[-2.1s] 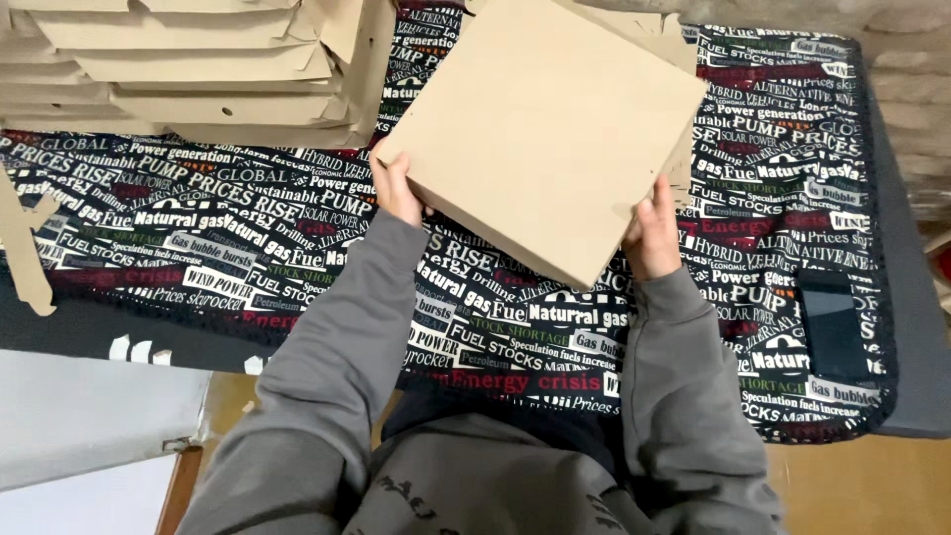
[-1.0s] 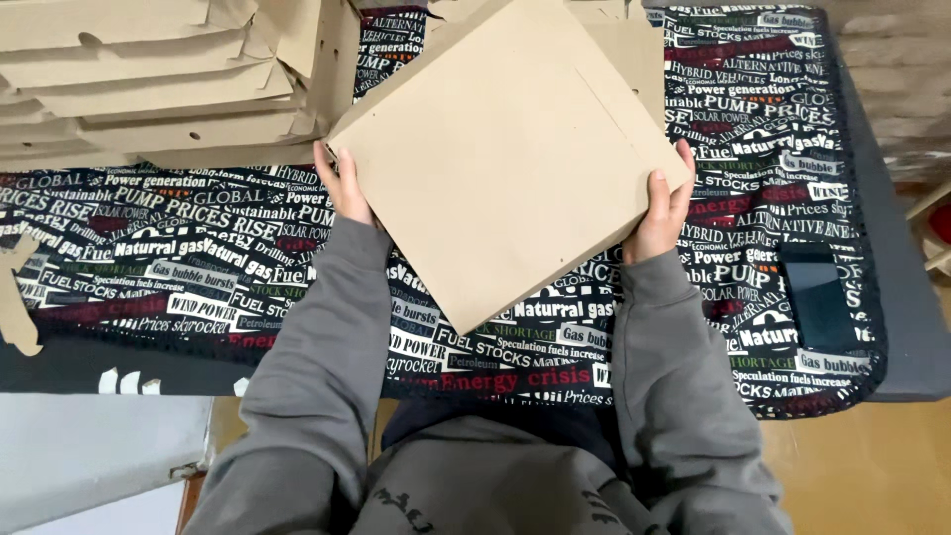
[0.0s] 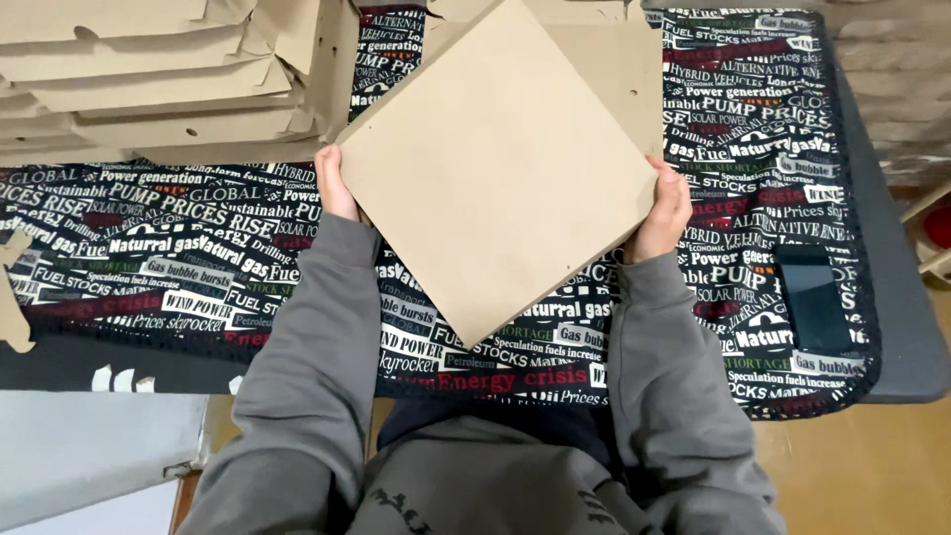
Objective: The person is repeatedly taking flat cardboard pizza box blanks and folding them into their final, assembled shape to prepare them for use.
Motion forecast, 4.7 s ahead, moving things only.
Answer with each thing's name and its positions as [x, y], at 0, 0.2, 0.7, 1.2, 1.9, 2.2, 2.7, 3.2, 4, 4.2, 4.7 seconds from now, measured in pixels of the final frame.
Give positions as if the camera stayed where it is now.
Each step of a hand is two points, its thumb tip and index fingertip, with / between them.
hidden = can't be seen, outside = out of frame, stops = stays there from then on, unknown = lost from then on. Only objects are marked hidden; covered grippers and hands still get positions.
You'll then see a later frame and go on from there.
closed cardboard pizza box: [496, 171] [493, 173] [515, 184] [536, 192] [535, 197] [532, 189] [549, 193] [545, 159] hidden hidden hidden
left hand: [332, 145]/[342, 147] [332, 146]/[331, 135] [353, 153]/[354, 141] [377, 167]/[389, 139] [355, 155]/[384, 168] [335, 147]/[372, 159] [379, 152]/[398, 146] [341, 145]/[361, 115] outside unknown
right hand: [671, 171]/[651, 165] [662, 173]/[660, 160] [688, 177]/[670, 173] [700, 177]/[666, 180] [697, 173]/[681, 187] [708, 177]/[679, 165] [719, 171]/[726, 174] [746, 194]/[714, 162] [653, 173]/[639, 166] [653, 169]/[636, 167] [595, 188]/[598, 177]

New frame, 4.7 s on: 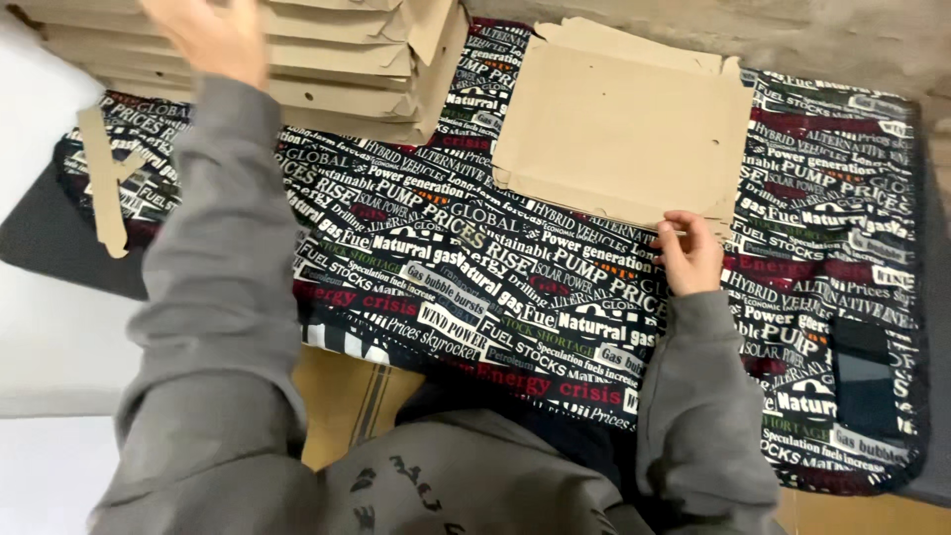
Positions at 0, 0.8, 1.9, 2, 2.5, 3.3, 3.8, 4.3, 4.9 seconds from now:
cardboard pizza box lid blank with holes: [624, 131] [626, 141] [627, 139] [627, 140] [626, 140] [625, 159] [621, 158] [596, 163] [606, 148]
left hand: outside [520, 202]/[520, 181] [563, 216]/[555, 198] [564, 213]/[556, 198] [565, 210]/[556, 198] [548, 245]/[560, 212] [501, 211]/[519, 196] [517, 208]/[504, 198] [467, 231]/[471, 191]
right hand: [664, 225]/[668, 215] [641, 242]/[649, 229] [637, 244]/[644, 232] [636, 243]/[642, 232] [637, 245]/[644, 233] [638, 237]/[657, 236] [640, 239]/[653, 243] [711, 225]/[723, 200] [657, 240]/[663, 237]

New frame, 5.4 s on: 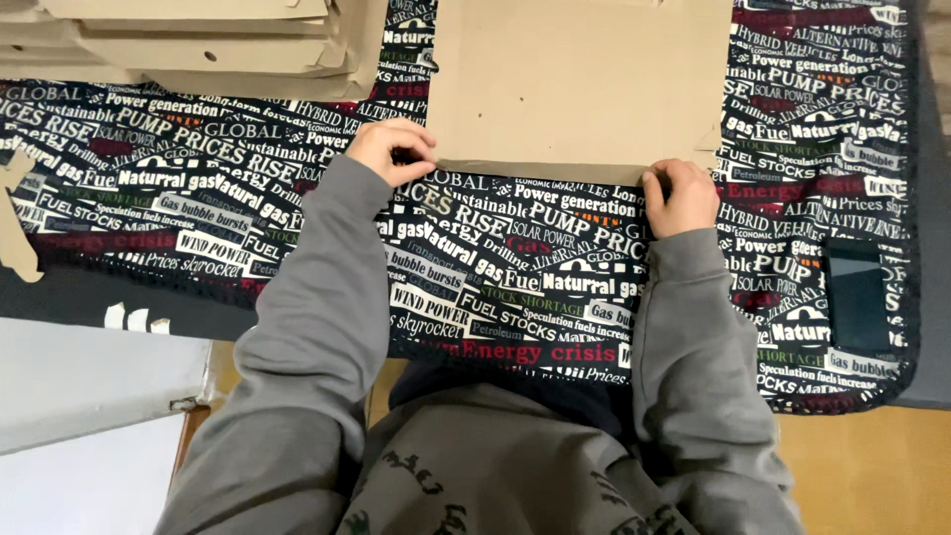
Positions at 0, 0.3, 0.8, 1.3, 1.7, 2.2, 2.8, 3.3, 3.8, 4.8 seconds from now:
cardboard pizza box lid blank with holes: [580, 74] [581, 73] [591, 75] [581, 107] [595, 154] [598, 161] [599, 168] [602, 173] [599, 118] outside
left hand: [433, 166]/[432, 160] [442, 164]/[439, 160] [476, 175]/[476, 138] [446, 165]/[444, 155] [451, 188]/[450, 173] [454, 191]/[455, 178] [459, 189]/[459, 177] [464, 193]/[464, 180] [466, 170]/[461, 157] [311, 21]/outside
right hand: [645, 176]/[654, 170] [646, 176]/[654, 171] [643, 179]/[648, 174] [727, 145]/[734, 131] [754, 127]/[759, 121] [770, 129]/[772, 117] [772, 125]/[758, 111] [792, 122]/[760, 104] [788, 124]/[775, 118] [734, 133]/[728, 129]

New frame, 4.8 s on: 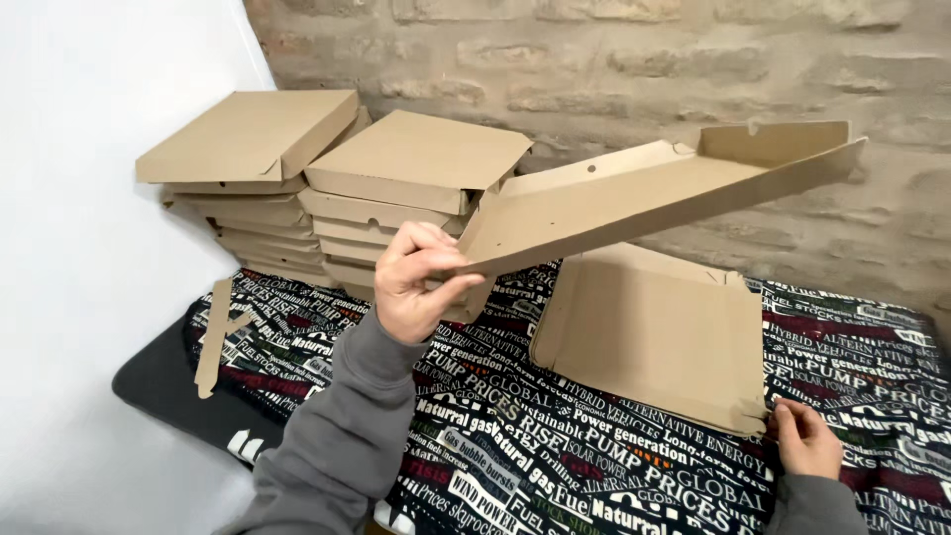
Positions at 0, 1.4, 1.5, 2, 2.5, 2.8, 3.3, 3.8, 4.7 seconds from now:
cardboard pizza box base blank: [654, 336] [654, 330] [652, 328] [663, 323] [645, 328] [645, 336] [648, 336] [683, 376] [682, 400]
left hand: [480, 278]/[465, 262] [545, 365]/[551, 353] [545, 363]/[549, 357] [548, 351]/[551, 353] [555, 367]/[562, 367] [565, 375]/[566, 375] [557, 385]/[552, 381] [531, 381]/[535, 372] [535, 392]/[540, 385]
right hand: [783, 407]/[777, 402] [767, 409]/[766, 401] [770, 410]/[768, 401] [690, 410]/[687, 397] [687, 413]/[686, 404] [674, 419]/[672, 413] [700, 403]/[699, 393] [859, 406]/[822, 369] [873, 417]/[864, 400]

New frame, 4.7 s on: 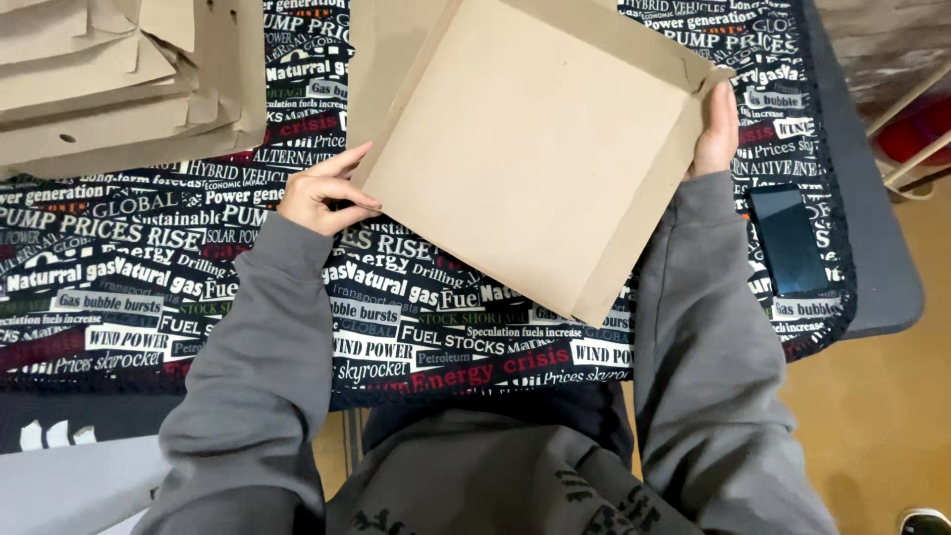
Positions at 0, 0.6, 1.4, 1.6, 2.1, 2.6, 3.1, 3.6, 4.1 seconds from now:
cardboard pizza box lid blank with holes: hidden hidden hidden hidden hidden hidden [530, 19] [496, 91] [477, 95]
cardboard pizza box base blank: [538, 149] [535, 147] [524, 137] [484, 89] [452, 94] [452, 94] [452, 94] [452, 94] [486, 208]
right hand: [723, 85]/[713, 66] [708, 87]/[684, 65] [723, 84]/[715, 68] [684, 84]/[688, 72] [617, 113]/[626, 94] [610, 105]/[623, 81] [722, 80]/[663, 39] [625, 109]/[628, 97] [594, 117]/[609, 88]

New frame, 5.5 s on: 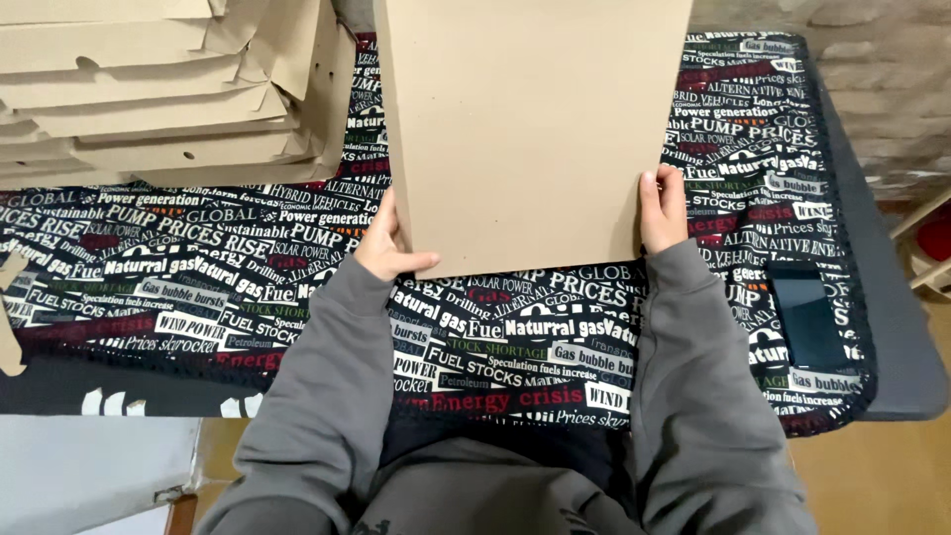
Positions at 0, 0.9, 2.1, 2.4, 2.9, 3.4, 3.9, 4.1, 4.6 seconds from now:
cardboard pizza box lid blank with holes: [532, 119] [478, 189] [566, 112] [544, 34] outside outside hidden hidden hidden
cardboard pizza box base blank: hidden hidden [565, 246] [529, 200] [55, 49] [73, 7] hidden hidden hidden
flat cardboard pizza box blank: [625, 121] [625, 121] [625, 121] [625, 121] [625, 121] [625, 121] [545, 124] [539, 132] [537, 140]
left hand: [442, 263]/[417, 175] [298, 105]/[325, 89] [439, 165]/[429, 98] [357, 124]/[318, 33] outside [332, 66]/[298, 37] [444, 175]/[443, 176] [452, 206]/[448, 199] [442, 222]/[436, 219]
right hand: [652, 175]/[648, 169] [617, 194]/[600, 185] [668, 173]/[666, 160] [703, 167]/[658, 147] [674, 165]/[635, 166] [594, 208]/[599, 183] [595, 212]/[602, 191] [605, 198]/[608, 197] [599, 209]/[601, 202]

